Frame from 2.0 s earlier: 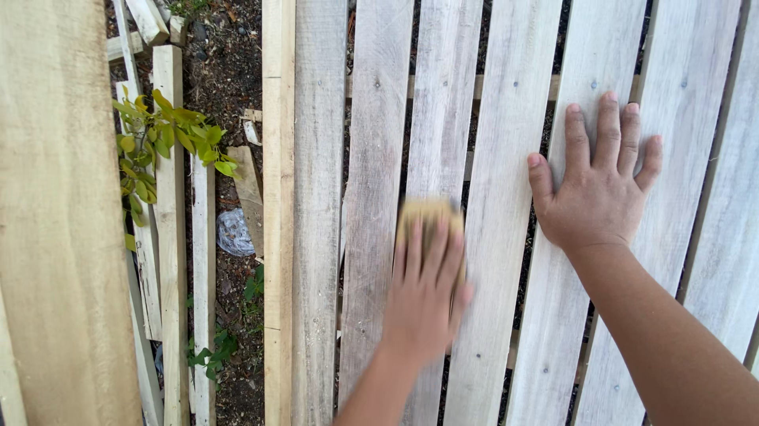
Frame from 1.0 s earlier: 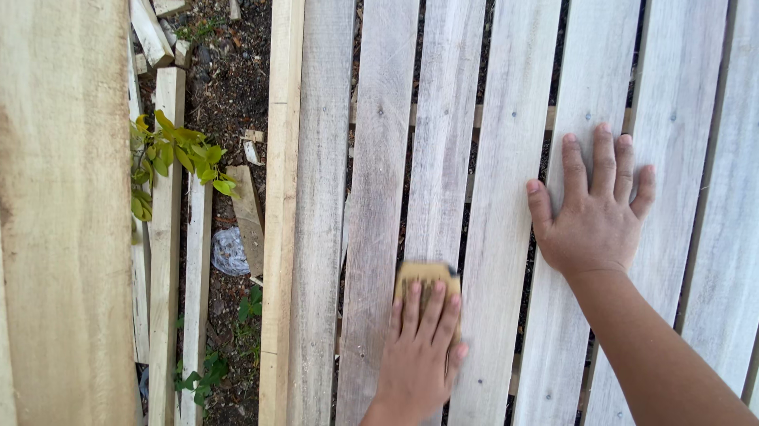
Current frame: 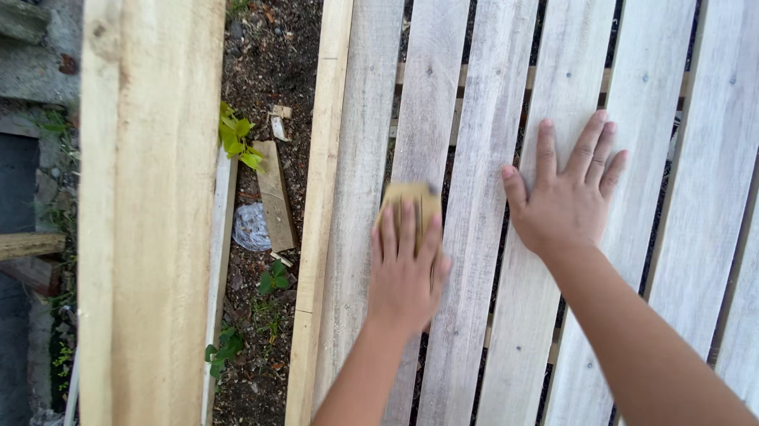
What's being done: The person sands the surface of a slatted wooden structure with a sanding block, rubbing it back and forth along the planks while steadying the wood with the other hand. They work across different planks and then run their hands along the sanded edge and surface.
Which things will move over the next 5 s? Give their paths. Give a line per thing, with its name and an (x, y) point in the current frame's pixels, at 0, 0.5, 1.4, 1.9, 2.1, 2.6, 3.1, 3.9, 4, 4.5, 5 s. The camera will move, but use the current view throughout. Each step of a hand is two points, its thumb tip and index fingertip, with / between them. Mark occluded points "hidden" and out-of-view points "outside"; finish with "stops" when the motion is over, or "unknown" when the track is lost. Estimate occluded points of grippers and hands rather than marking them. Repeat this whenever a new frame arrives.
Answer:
tan sandpaper-wrapped sanding block: (409, 225) (422, 183) (410, 270) (432, 169) (410, 251) (434, 75) (427, 117) (413, 147) (425, 49) (398, 280) (417, 121)
left hand: (452, 254)/(437, 206) (466, 222)/(444, 171) (454, 303)/(437, 257) (476, 202)/(454, 151) (454, 282)/(442, 232) (479, 114)/(461, 63) (465, 149)/(459, 102) (449, 175)/(440, 130) (461, 87)/(453, 39) (434, 312)/(428, 266) (452, 158)/(444, 113)
right hand: (515, 167)/(551, 120) (507, 168)/(549, 122) (507, 174)/(547, 129) (510, 174)/(551, 130) (510, 175)/(550, 130) (508, 175)/(550, 130) (505, 180)/(545, 135) (496, 176)/(534, 133) (496, 177)/(531, 134) (498, 166)/(538, 120) (480, 203)/(520, 153)

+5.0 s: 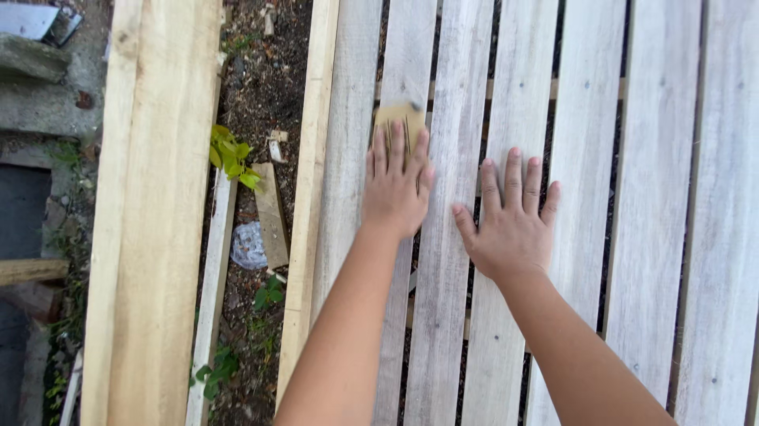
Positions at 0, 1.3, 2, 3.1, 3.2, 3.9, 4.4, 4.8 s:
tan sandpaper-wrapped sanding block: (398, 137) (392, 210) (393, 258) (400, 103) (402, 75) (395, 167) (391, 238) (394, 149)
left hand: (432, 169)/(423, 129) (433, 233)/(419, 191) (431, 284)/(413, 238) (439, 125)/(426, 87) (441, 104)/(428, 66) (431, 192)/(422, 153) (425, 271)/(408, 225) (433, 168)/(413, 129)

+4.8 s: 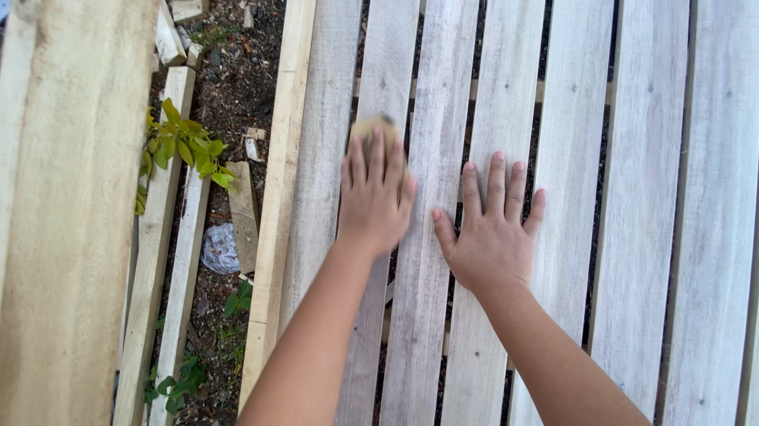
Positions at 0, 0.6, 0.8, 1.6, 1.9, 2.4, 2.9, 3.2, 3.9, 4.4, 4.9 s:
tan sandpaper-wrapped sanding block: (375, 151) (364, 295) (375, 197) (362, 275) (382, 93) (363, 293) (389, 93) (326, 292) (347, 234) (344, 98) (324, 245)
left hand: (415, 173)/(395, 131) (402, 324)/(388, 275) (417, 217)/(398, 174) (396, 304)/(386, 258) (418, 118)/(403, 79) (401, 320)/(391, 270) (432, 119)/(416, 75) (366, 320)/(350, 274) (384, 257)/(368, 214) (382, 121)/(364, 82) (366, 265)/(339, 222)
right hand: (439, 211)/(473, 163) (437, 208)/(472, 161) (438, 209)/(472, 162) (436, 206)/(471, 160) (438, 208)/(473, 161) (439, 209)/(474, 162) (443, 210)/(477, 164) (443, 207)/(479, 161) (451, 208)/(487, 162) stops

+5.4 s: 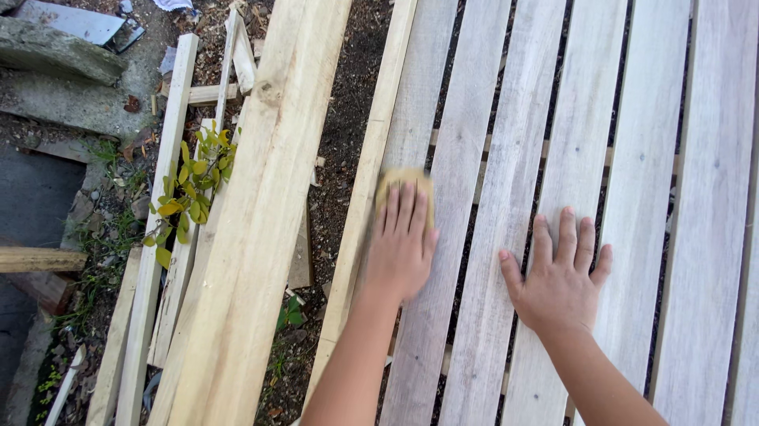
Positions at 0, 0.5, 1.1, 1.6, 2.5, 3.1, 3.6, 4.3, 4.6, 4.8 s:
tan sandpaper-wrapped sanding block: (403, 205) (406, 156) (387, 270) (405, 183) (403, 183) (405, 159) (379, 283) (404, 155) (370, 313) (391, 212)
left hand: (435, 227)/(418, 189) (451, 178)/(424, 139) (419, 298)/(404, 256) (439, 207)/(423, 168) (435, 206)/(417, 167) (434, 183)/(424, 146) (410, 316)/(396, 272) (435, 180)/(419, 142) (406, 339)/(381, 294) (424, 231)/(406, 193)

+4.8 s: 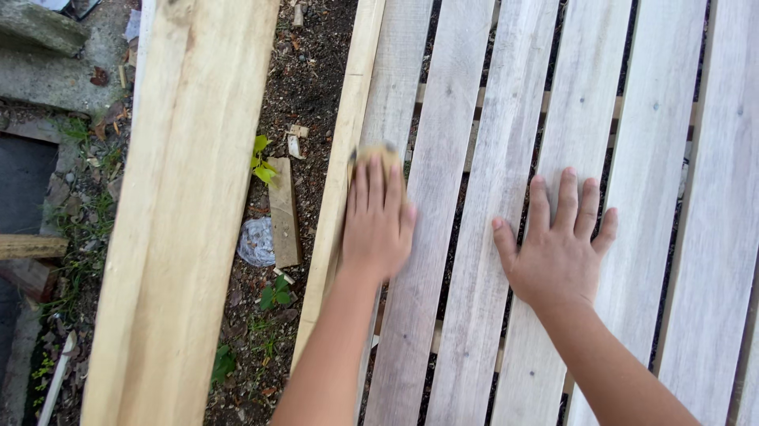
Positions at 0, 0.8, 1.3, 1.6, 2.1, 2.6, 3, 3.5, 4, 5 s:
tan sandpaper-wrapped sanding block: (376, 181) (361, 261) (396, 60) (361, 266) (392, 85) (356, 288) (390, 81) (357, 281) (392, 86) (391, 91)
left hand: (411, 200)/(392, 159) (394, 294)/(378, 249) (431, 86)/(415, 49) (390, 299)/(378, 252) (425, 110)/(411, 74) (387, 316)/(373, 270) (425, 101)/(409, 65) (390, 304)/(377, 257) (425, 116)/(413, 79) (424, 118)/(410, 83)

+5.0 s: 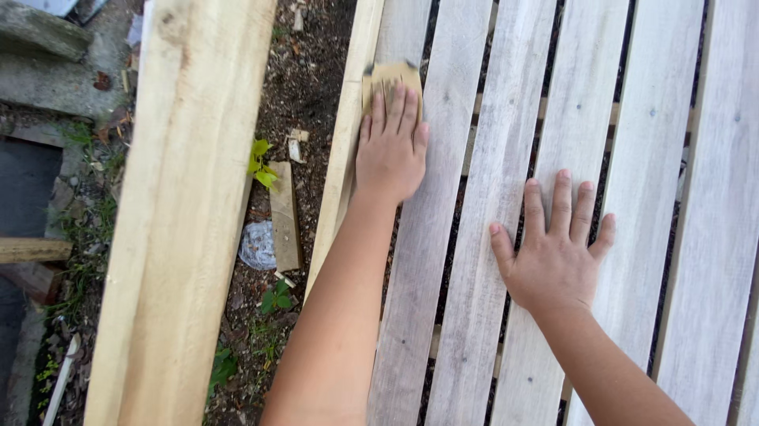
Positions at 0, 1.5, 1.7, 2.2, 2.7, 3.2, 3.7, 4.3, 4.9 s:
tan sandpaper-wrapped sanding block: (390, 97) (373, 219) (393, 92) (362, 270) (393, 94) (360, 290) (394, 88) (364, 251) (378, 172)
left hand: (423, 123)/(409, 89) (404, 242)/(396, 206) (428, 117)/(418, 87) (396, 298)/(386, 257) (429, 124)/(416, 89) (394, 320)/(376, 274) (425, 111)/(405, 74) (394, 273)/(376, 230) (409, 199)/(391, 159)

